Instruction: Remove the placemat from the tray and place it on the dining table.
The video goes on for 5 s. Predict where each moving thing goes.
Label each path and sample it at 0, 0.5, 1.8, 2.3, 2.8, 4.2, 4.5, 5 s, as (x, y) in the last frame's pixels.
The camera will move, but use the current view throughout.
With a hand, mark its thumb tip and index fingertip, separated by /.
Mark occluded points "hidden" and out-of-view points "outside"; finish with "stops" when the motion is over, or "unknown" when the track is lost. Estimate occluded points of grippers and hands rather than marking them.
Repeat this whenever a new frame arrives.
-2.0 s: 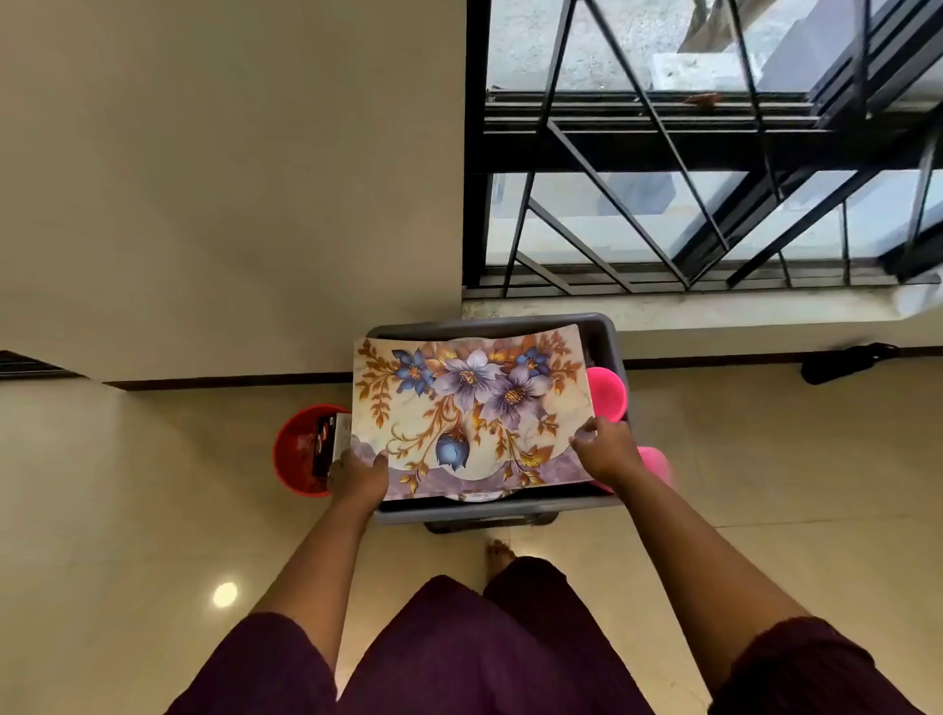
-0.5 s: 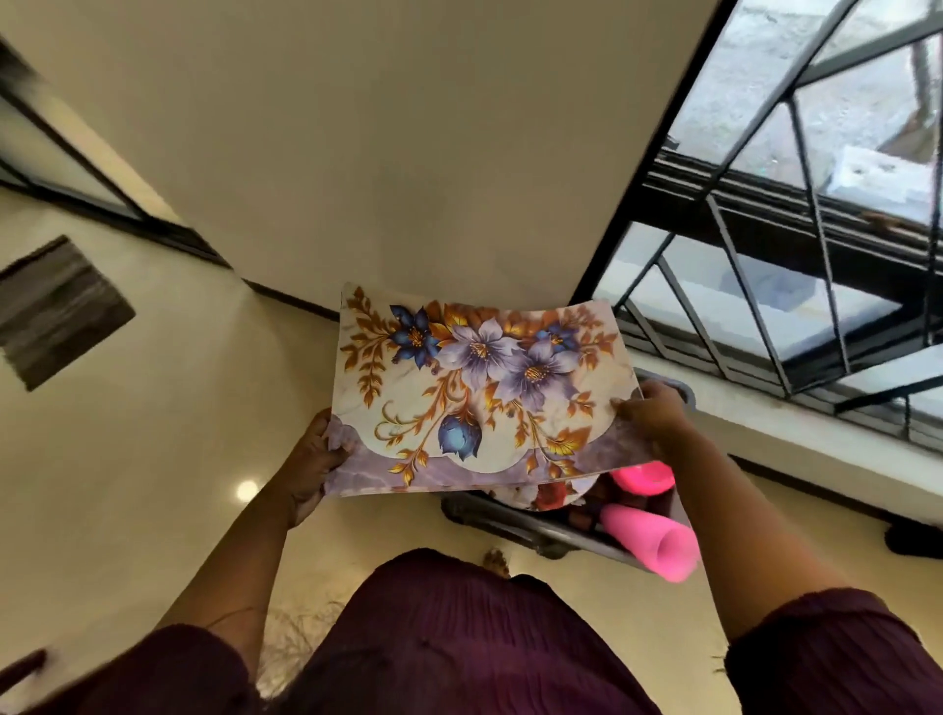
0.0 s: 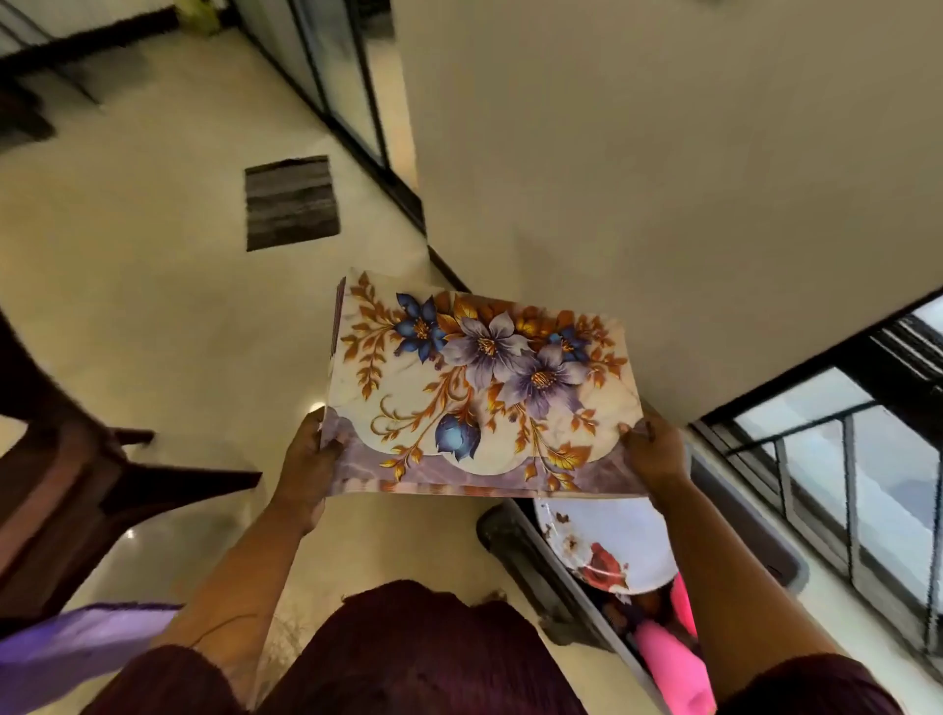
floral placemat: (483, 395) (303, 420) outside outside outside outside outside outside
left hand: (353, 436)/(349, 443) (142, 518)/(139, 496) outside unknown
right hand: (625, 426)/(630, 420) (478, 375)/(483, 370) outside outside outside outside outside outside

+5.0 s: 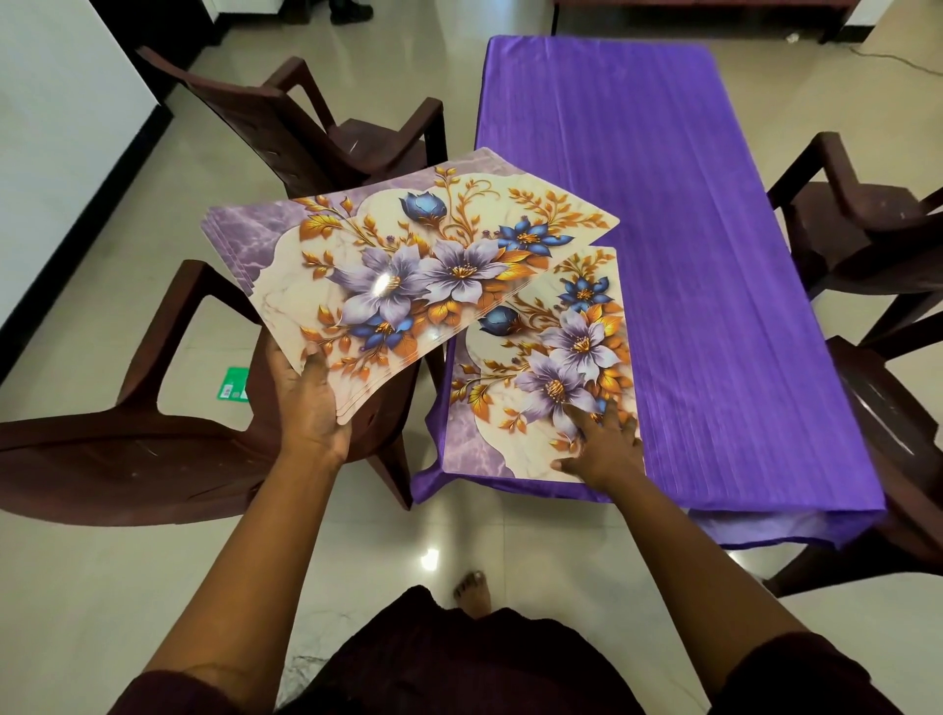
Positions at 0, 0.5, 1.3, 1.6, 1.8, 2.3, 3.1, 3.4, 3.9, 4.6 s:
floral placemat: (542, 366) (543, 368) (557, 347) stops
floral placemat: (401, 262) (421, 261) (640, 302) (713, 352) (776, 381) (885, 416) (759, 325) (734, 285) (688, 300) (689, 284)
left hand: (324, 338)/(293, 318) (347, 337)/(320, 314) (520, 333)/(513, 314) (556, 290)/(581, 299) (681, 328)/(670, 347) (821, 431)/(805, 422) (761, 355)/(755, 339) (726, 310)/(715, 303) (667, 312)/(646, 291) (780, 363)/(741, 317)
right hand: (551, 458)/(572, 402) (562, 431)/(587, 394) (697, 365)/(709, 348) (798, 410)/(798, 393) (888, 442)/(889, 413) outside outside outside outside outside

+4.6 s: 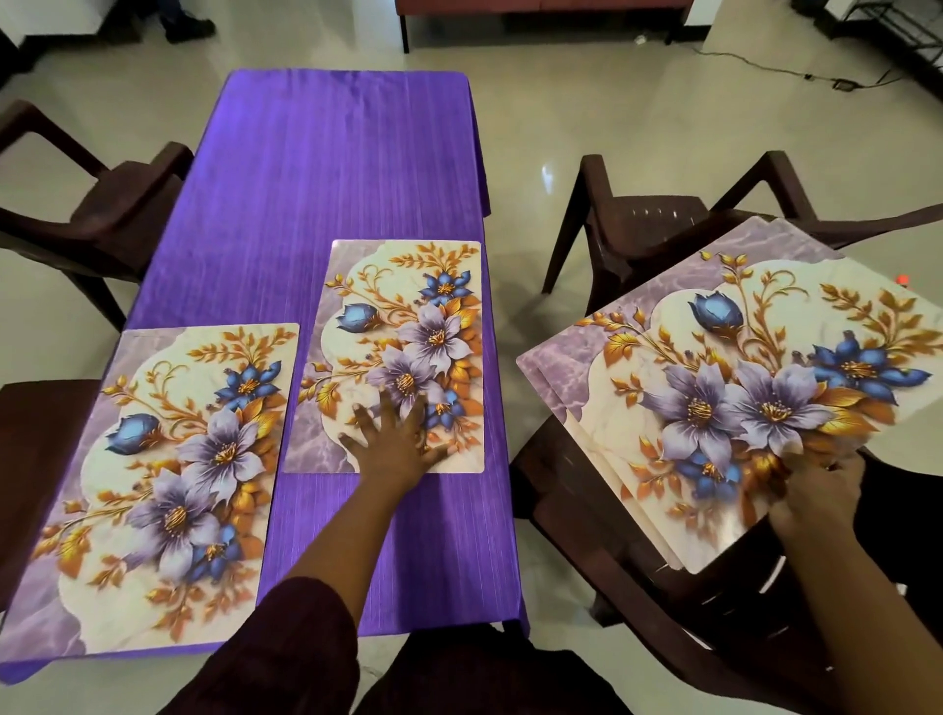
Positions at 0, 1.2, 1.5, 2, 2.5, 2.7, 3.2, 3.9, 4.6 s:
floral placemat: (734, 376) (730, 396) (736, 397) (736, 408) (732, 411) (803, 439) outside outside outside
left hand: (450, 446)/(417, 395) (473, 449)/(434, 396) (473, 449)/(432, 397) (472, 450)/(434, 396) (527, 395)/(522, 401) (612, 413)/(607, 419) outside outside outside
right hand: (782, 439)/(821, 430) (777, 454)/(814, 446) (786, 456)/(822, 449) (782, 464)/(817, 459) (807, 461)/(836, 449) (911, 492)/(940, 484) outside outside outside

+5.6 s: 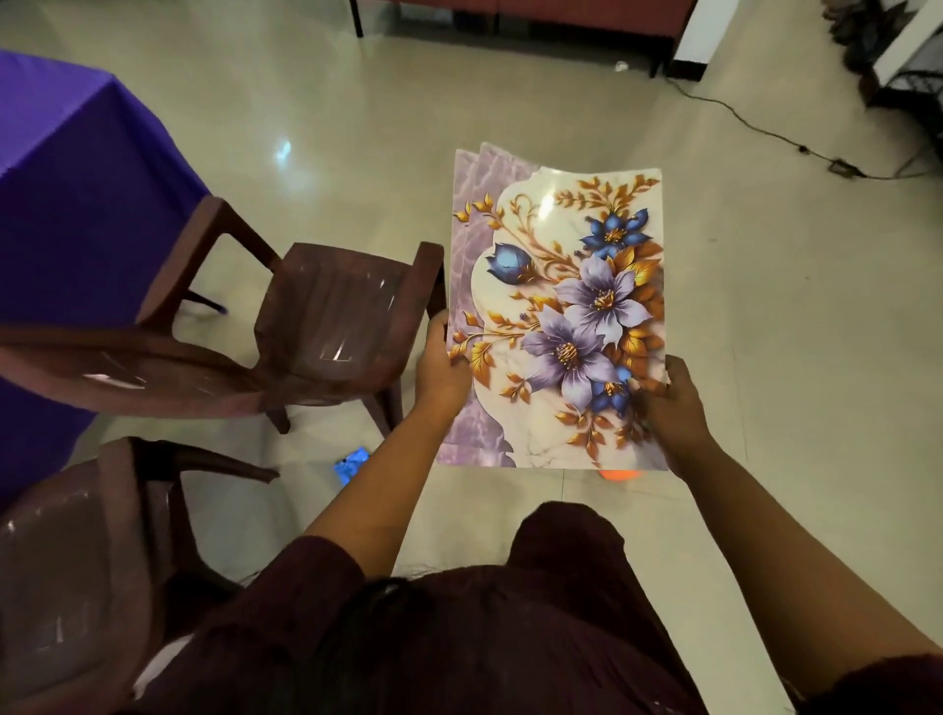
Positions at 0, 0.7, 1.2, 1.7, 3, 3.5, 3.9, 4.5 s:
floral placemat: (554, 315) (480, 93) (367, 31) outside outside outside outside outside
left hand: (465, 350)/(455, 314) (431, 140)/(411, 135) (350, 98)/(331, 99) (238, 43)/(218, 44) outside outside outside outside
right hand: (629, 381)/(639, 366) (542, 127)/(543, 115) (426, 43)/(422, 35) outside outside outside outside outside

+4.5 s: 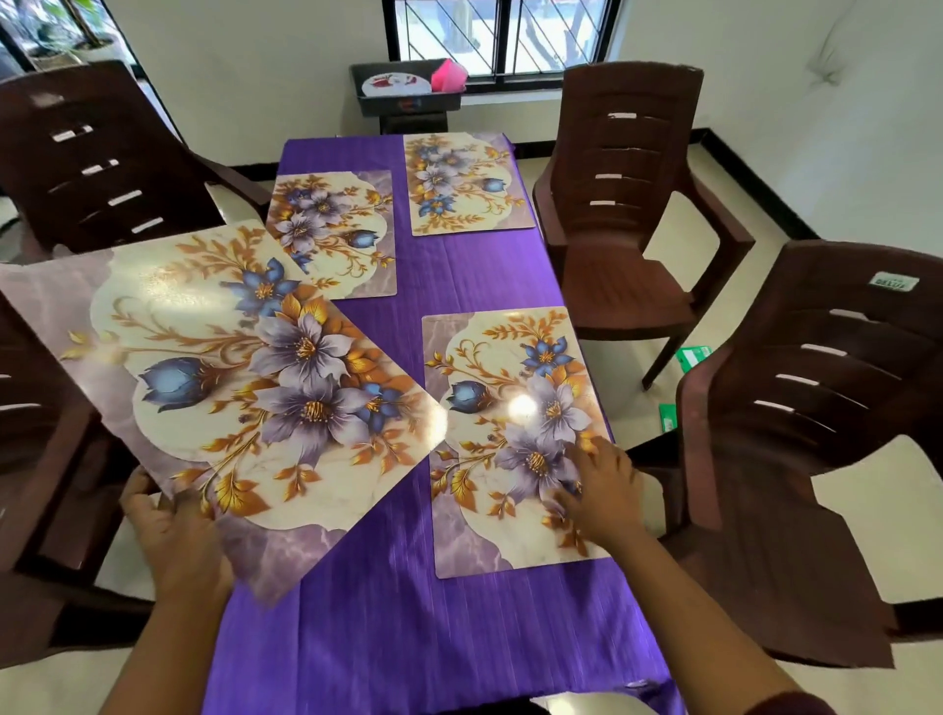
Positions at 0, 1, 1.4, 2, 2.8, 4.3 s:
floral placemat: (243, 395) (253, 423) (249, 425) (244, 443) (259, 572) (255, 573)
left hand: (189, 470)/(153, 461) (191, 492)/(165, 483) (187, 495)/(159, 483) (166, 513)/(146, 497) (203, 587)/(191, 553) outside/(229, 605)
right hand: (549, 496)/(566, 449) (525, 521)/(545, 452) (522, 524)/(545, 454) (495, 487)/(525, 447) (379, 636)/(398, 594) outside/(363, 637)

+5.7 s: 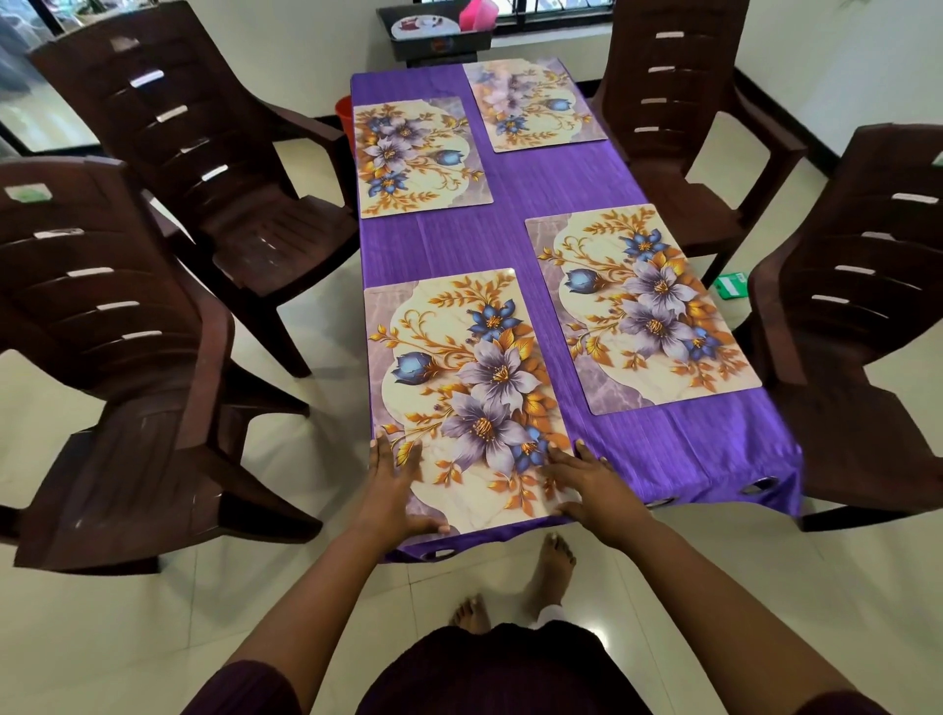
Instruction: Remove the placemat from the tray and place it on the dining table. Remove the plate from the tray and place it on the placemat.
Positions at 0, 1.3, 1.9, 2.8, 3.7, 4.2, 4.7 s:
floral placemat: (461, 398) (468, 404) (510, 404) hidden hidden hidden hidden
left hand: (449, 523)/(413, 436) (452, 450)/(420, 424) (724, 457)/(696, 445) outside outside outside (927, 106)/(924, 96)
right hand: (555, 502)/(540, 457) (560, 494)/(558, 444) (764, 585)/(786, 529) outside outside outside outside

